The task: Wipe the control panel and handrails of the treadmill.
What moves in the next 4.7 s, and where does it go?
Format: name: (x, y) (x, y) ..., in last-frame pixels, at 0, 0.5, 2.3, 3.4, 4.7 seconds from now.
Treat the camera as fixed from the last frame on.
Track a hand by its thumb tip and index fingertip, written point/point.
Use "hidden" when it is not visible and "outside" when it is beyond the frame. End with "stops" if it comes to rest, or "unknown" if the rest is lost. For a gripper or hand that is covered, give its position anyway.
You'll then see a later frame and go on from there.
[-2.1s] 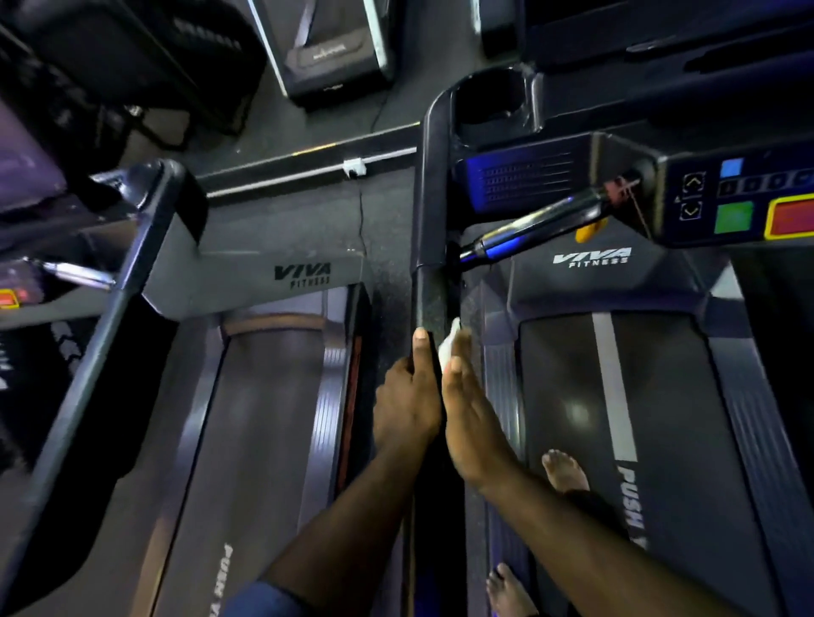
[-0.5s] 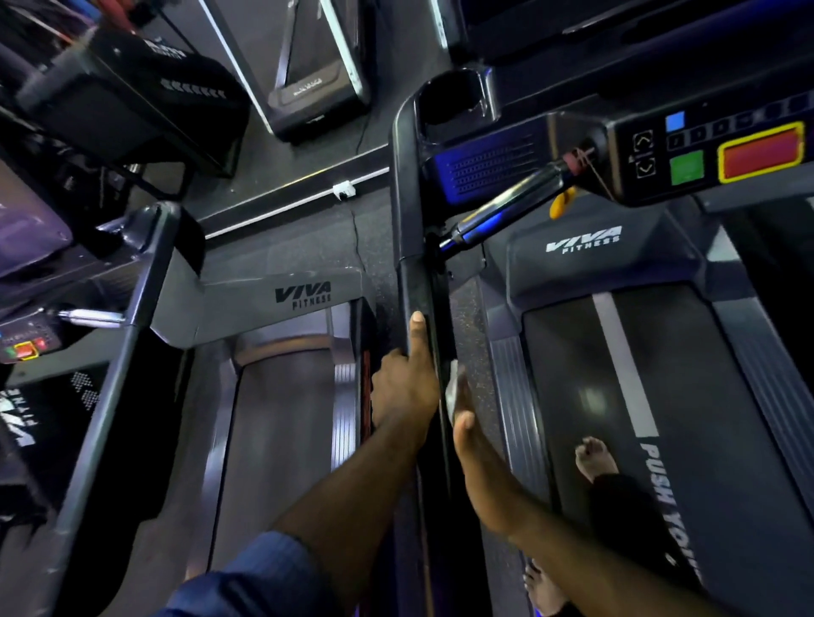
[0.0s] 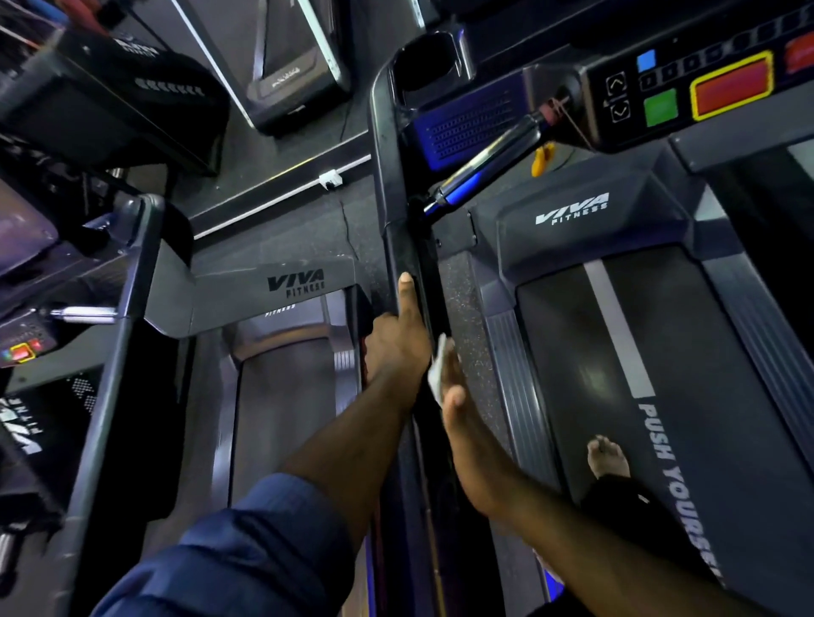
white cleaning wipe: (436, 370) (441, 342) (505, 615) (508, 597) (457, 344)
left hand: (410, 278)/(417, 318) (405, 273)/(409, 324) (468, 450)/(428, 445) (466, 447)/(421, 438) (440, 285)/(409, 298)
right hand: (446, 370)/(439, 330) (455, 349)/(448, 325) outside/(503, 568) (498, 547)/(462, 561) (457, 271)/(426, 327)

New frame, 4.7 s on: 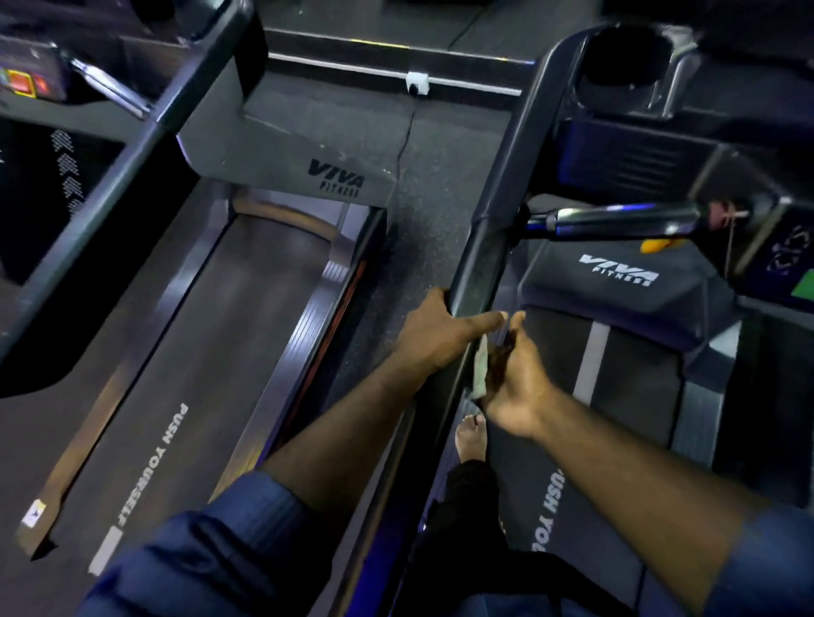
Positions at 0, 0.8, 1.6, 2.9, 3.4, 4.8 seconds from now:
white cleaning wipe: (480, 368) hidden outside outside outside outside
left hand: (506, 315)/(463, 299) (535, 254)/(490, 199) (774, 267)/(797, 159) (737, 279)/outside (741, 289)/outside (745, 293)/outside
right hand: (523, 305)/(460, 332) (488, 316)/(485, 316) outside (696, 291)/(779, 248) (711, 311)/(806, 278) outside

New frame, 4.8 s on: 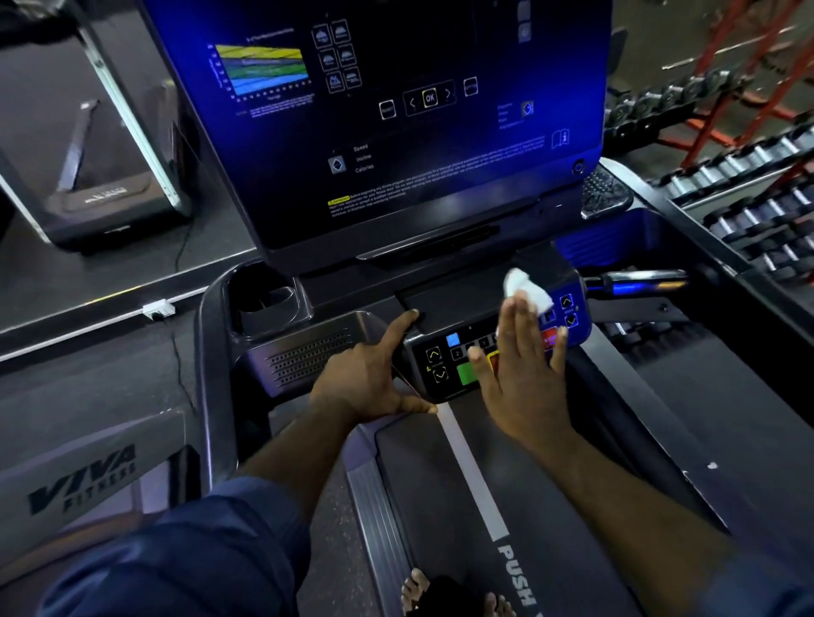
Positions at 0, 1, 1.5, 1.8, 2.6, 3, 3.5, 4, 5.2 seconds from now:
white cleaning wipe: (527, 291) (559, 289) (563, 292) (585, 293) (588, 304) (523, 289) (534, 282) (505, 272) outside
left hand: (436, 412)/(410, 309) (507, 370)/(490, 286) (509, 370)/(492, 288) (511, 357)/(488, 286) (507, 347)/(485, 283) (508, 337)/(476, 286) (486, 316)/(436, 306) (466, 270)/(462, 289) outside
right hand: (473, 351)/(513, 302) (535, 331)/(542, 294) (549, 369)/(547, 308) (561, 321)/(575, 291) (559, 355)/(569, 310) (555, 347)/(521, 298) (556, 300)/(526, 277) (497, 261)/(504, 281) outside

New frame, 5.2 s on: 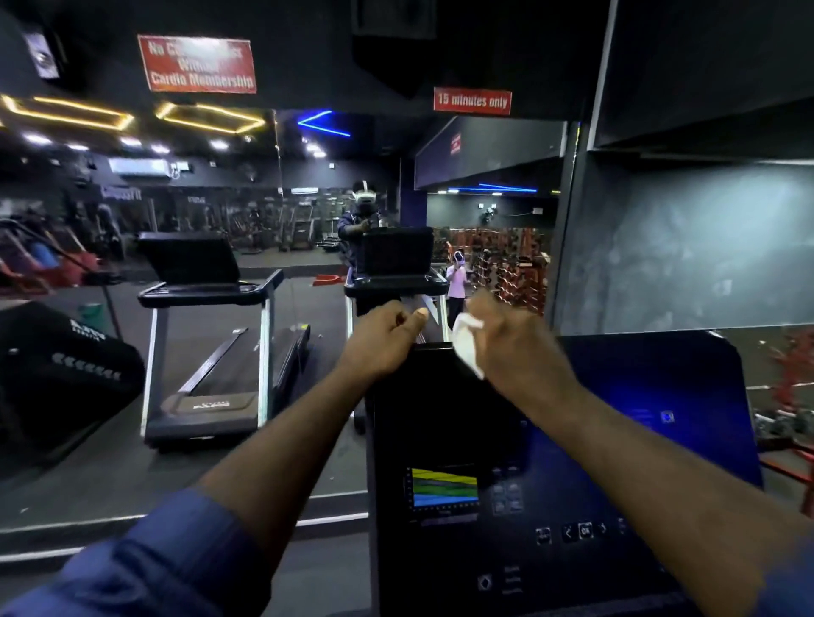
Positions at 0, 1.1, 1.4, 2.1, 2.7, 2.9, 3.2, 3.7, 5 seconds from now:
white cleaning wipe: (466, 342) (426, 353) (421, 333) (449, 349) (478, 348) (485, 353) (499, 350) (511, 352) (686, 342)
left hand: (423, 311)/(409, 338) (362, 323)/(403, 350) (368, 318)/(405, 350) (440, 304)/(438, 333) (477, 301)/(451, 348) (486, 309)/(458, 357) (490, 317)/(466, 347) (498, 320)/(471, 352) (672, 333)/(617, 352)
right hand: (479, 322)/(479, 314) (406, 368)/(390, 340) (403, 367)/(404, 331) (434, 384)/(436, 339) (486, 370)/(486, 325) (489, 371)/(493, 325) (494, 379)/(489, 332) (523, 372)/(519, 326) (688, 366)/(693, 325)

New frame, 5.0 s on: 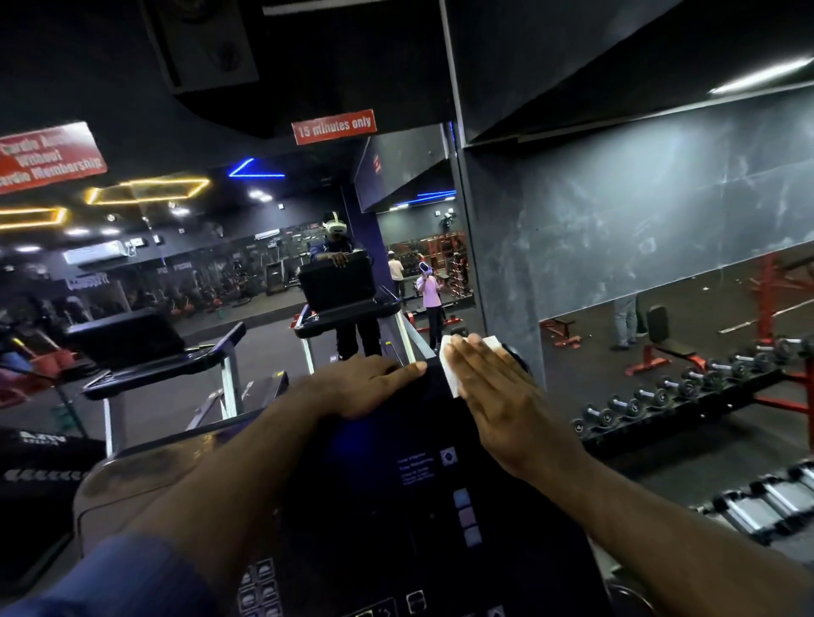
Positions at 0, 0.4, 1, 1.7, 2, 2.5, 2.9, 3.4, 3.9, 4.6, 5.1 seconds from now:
white cleaning wipe: (460, 360) (499, 355) (512, 367) (520, 411) (516, 432) (524, 449) (548, 509) (585, 607) outside outside outside
left hand: (422, 361)/(409, 384) (477, 376)/(448, 376) (475, 376)/(437, 373) (469, 396)/(425, 365) (468, 408)/(424, 366) (471, 408)/(430, 355) (473, 436)/(445, 345) (501, 576)/(480, 491) (495, 595)/(474, 515) outside outside
right hand: (470, 386)/(460, 340) (470, 430)/(501, 353) (472, 447)/(506, 370) (498, 484)/(518, 408) (494, 500)/(509, 426) (514, 517)/(518, 456) (519, 589)/(543, 507) outside/(582, 595) outside outside outside

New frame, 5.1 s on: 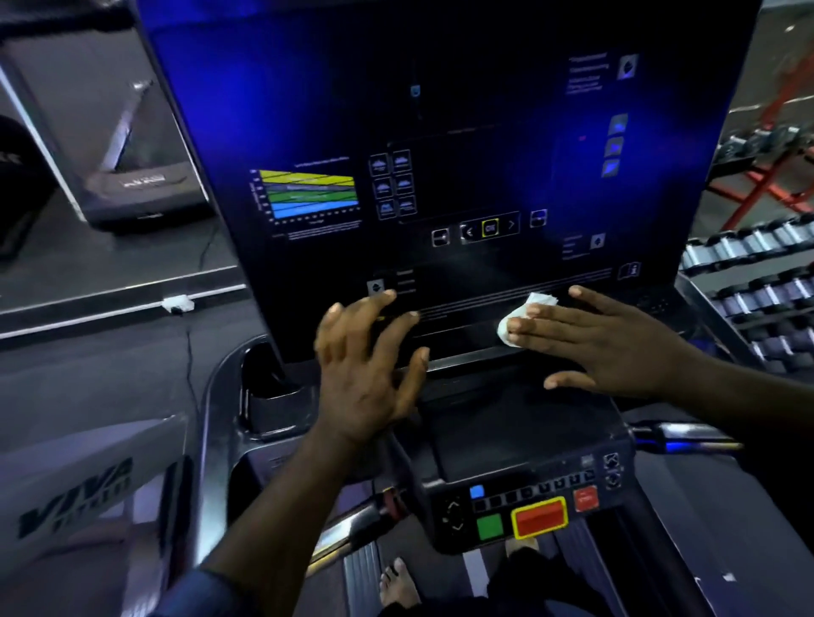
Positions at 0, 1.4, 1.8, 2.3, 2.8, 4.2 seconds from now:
white cleaning wipe: (525, 318) (316, 351) (322, 342) (274, 252) (219, 121) (405, 9)
left hand: (402, 342)/(386, 313) (242, 279)/(304, 283) (233, 263)/(307, 275) (207, 202)/(301, 230) (110, 59)/(230, 88) outside
right hand: (543, 376)/(517, 324) (321, 417)/(306, 355) (321, 393)/(307, 332) (274, 318)/(258, 244) (205, 203)/(205, 91) (353, 125)/(383, 3)

